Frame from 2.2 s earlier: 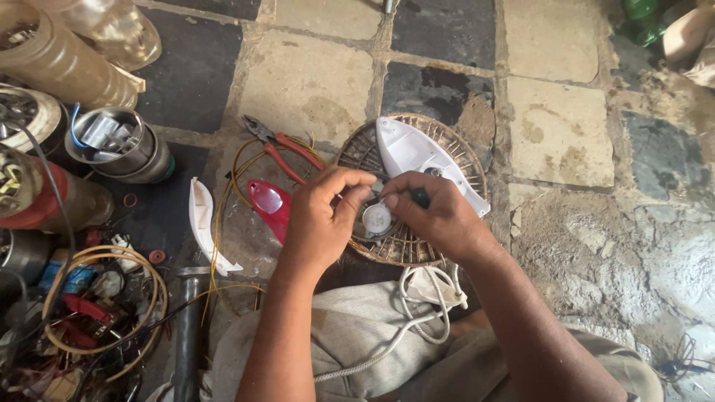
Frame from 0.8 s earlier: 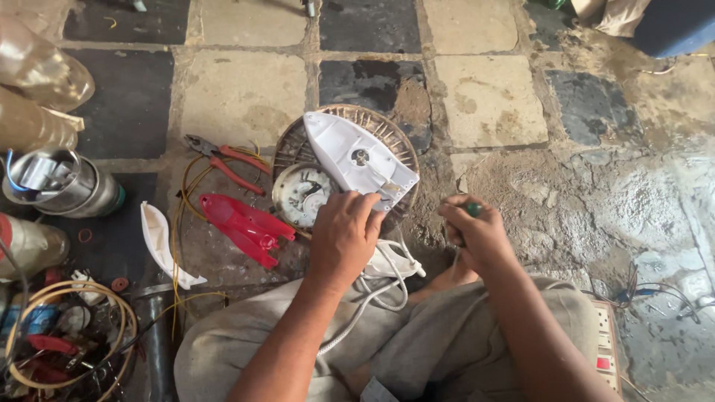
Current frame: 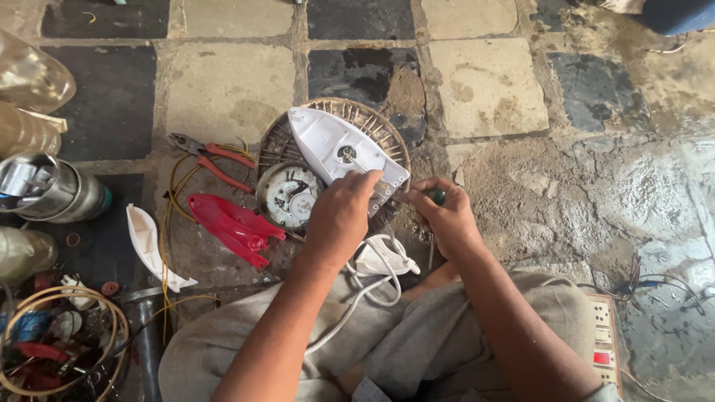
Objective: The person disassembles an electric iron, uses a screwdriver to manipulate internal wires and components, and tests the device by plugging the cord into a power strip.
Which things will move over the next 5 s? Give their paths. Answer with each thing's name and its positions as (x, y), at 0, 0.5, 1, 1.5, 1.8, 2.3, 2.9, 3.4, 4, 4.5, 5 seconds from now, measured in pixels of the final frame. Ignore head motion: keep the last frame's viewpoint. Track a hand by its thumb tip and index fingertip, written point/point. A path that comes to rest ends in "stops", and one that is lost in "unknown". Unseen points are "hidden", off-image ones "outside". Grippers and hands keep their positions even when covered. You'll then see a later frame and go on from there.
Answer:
small green-handled screwdriver: (436, 208) (424, 225) (413, 239) (425, 202) (420, 199) (424, 212) (422, 211) (421, 207) (424, 209) (423, 202) (419, 201)
white braided power cord: (362, 293) (367, 283) (382, 293) (381, 292) (381, 292) (374, 291) (371, 287) (359, 289) stops
left hand: (368, 193)/(378, 174) (365, 272)/(365, 263) (390, 218)/(380, 214) (387, 221)/(384, 219) (391, 222)/(387, 219) (388, 200)/(386, 192) (387, 200)/(385, 196) (364, 190)/(377, 180) (364, 186)/(372, 177) stops
right hand: (409, 194)/(412, 192) (411, 226)/(407, 217) (398, 241)/(399, 231) (397, 198)/(396, 193) (393, 199)/(394, 194) (398, 204)/(400, 198) (395, 204)/(396, 196) (394, 198)/(396, 195) (400, 197)/(403, 190) (395, 195)/(398, 189) (392, 193)/(394, 195)

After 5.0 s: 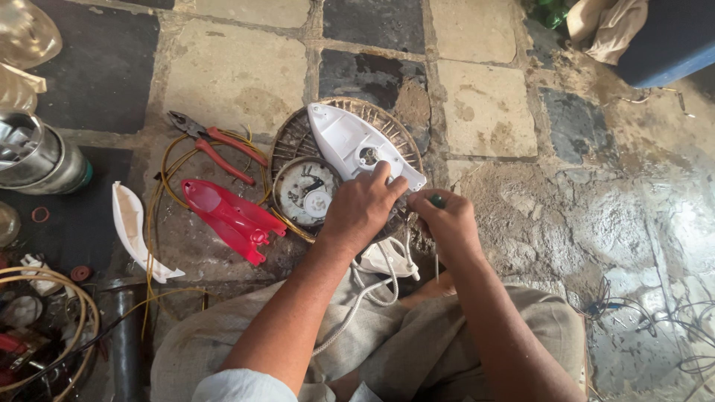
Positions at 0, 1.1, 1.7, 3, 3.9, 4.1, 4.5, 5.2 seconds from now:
small green-handled screwdriver: (437, 210) (443, 219) (434, 201) (422, 202) (481, 182) (470, 180) (456, 175) (443, 196)
right hand: (411, 199)/(411, 201) (416, 193)/(415, 200) (411, 195)/(411, 197) (411, 195)/(416, 196) (484, 184)/(506, 151) (474, 180)/(500, 153) (458, 175)/(483, 148) (435, 190)/(437, 176)

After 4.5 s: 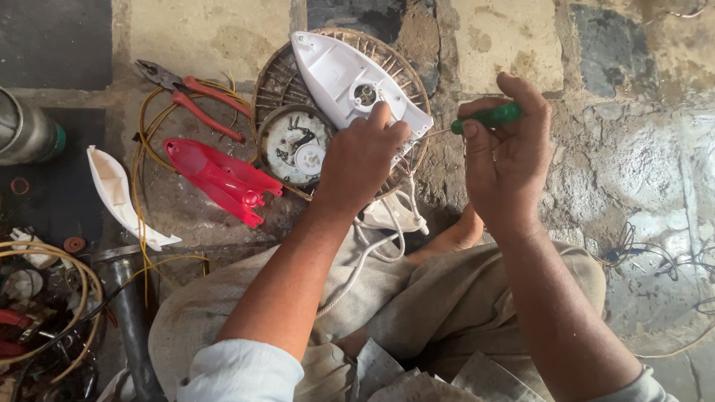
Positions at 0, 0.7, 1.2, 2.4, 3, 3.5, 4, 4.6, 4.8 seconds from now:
small green-handled screwdriver: (469, 124) (452, 150) (436, 156) (480, 135) (444, 149) (444, 146) stops
right hand: (472, 124)/(505, 89) (442, 142)/(445, 126) (411, 149)/(418, 143) (457, 136)/(453, 130) (421, 144)/(420, 148) (420, 142)/(421, 145) (423, 139)/(429, 145) stops

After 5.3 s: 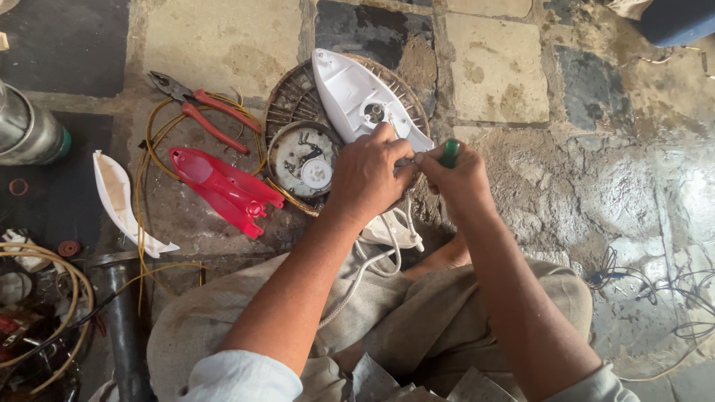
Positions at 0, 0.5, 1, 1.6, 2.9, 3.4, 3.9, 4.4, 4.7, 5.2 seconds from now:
small green-handled screwdriver: (447, 156) (494, 144) (467, 154) (461, 166) (465, 155) (462, 138) (463, 142) (453, 137) (458, 135) (452, 139)
right hand: (418, 154)/(427, 161) (496, 140)/(520, 113) (468, 155)/(501, 120) (460, 172)/(476, 141) (456, 155)/(483, 135) (446, 132)/(485, 91) (454, 138)/(478, 101) (440, 144)/(454, 102) (452, 140)/(472, 93) (446, 136)/(461, 96)

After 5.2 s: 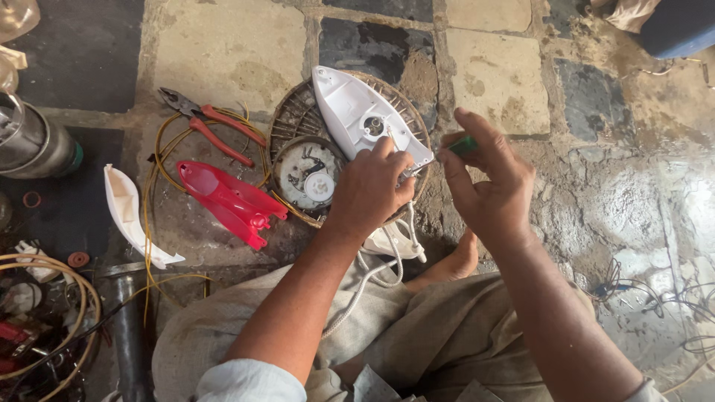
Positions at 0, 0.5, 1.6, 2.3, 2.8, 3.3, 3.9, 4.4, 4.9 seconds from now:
small green-handled screwdriver: (451, 151) (458, 149) (449, 145) (447, 151) (459, 157) (471, 165) (423, 257) (346, 284) (346, 284)
white electric iron body: (370, 122) (368, 120) (369, 123) (368, 116) (369, 115) (364, 116) (344, 112) (368, 140) (368, 140)
left hand: (414, 182)/(407, 164) (415, 179)/(407, 151) (413, 176)/(405, 164) (412, 179)/(405, 168) (413, 179)/(405, 171) (409, 179)/(402, 172) (397, 160)/(393, 131) outside outside
right hand: (445, 148)/(458, 109) (449, 154)/(467, 111) (437, 150)/(441, 116) (448, 154)/(450, 105) (439, 157)/(452, 119) (449, 161)/(469, 128) (449, 243)/(453, 238) (385, 245)/(378, 224) (349, 199)/(341, 208)

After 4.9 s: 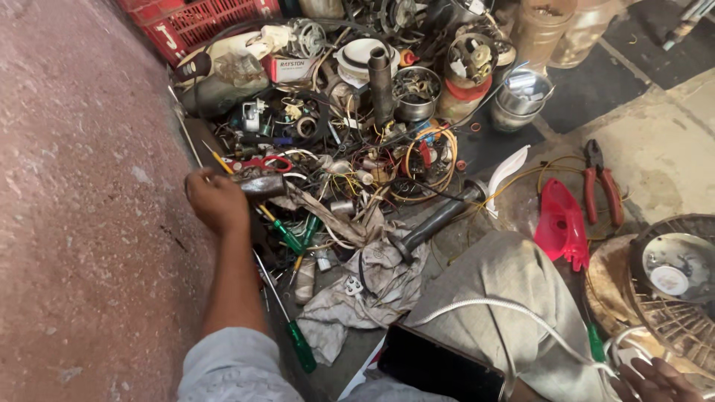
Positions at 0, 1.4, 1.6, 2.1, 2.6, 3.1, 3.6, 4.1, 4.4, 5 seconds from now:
large green screwdriver with yellow-sleeved shaft: (280, 228) (602, 320) outside outside outside outside outside outside outside outside
left hand: (212, 176)/(207, 168) (580, 303)/(615, 291) outside outside outside outside outside outside outside outside
right hand: (653, 340)/(623, 338) outside outside outside outside outside outside outside outside outside

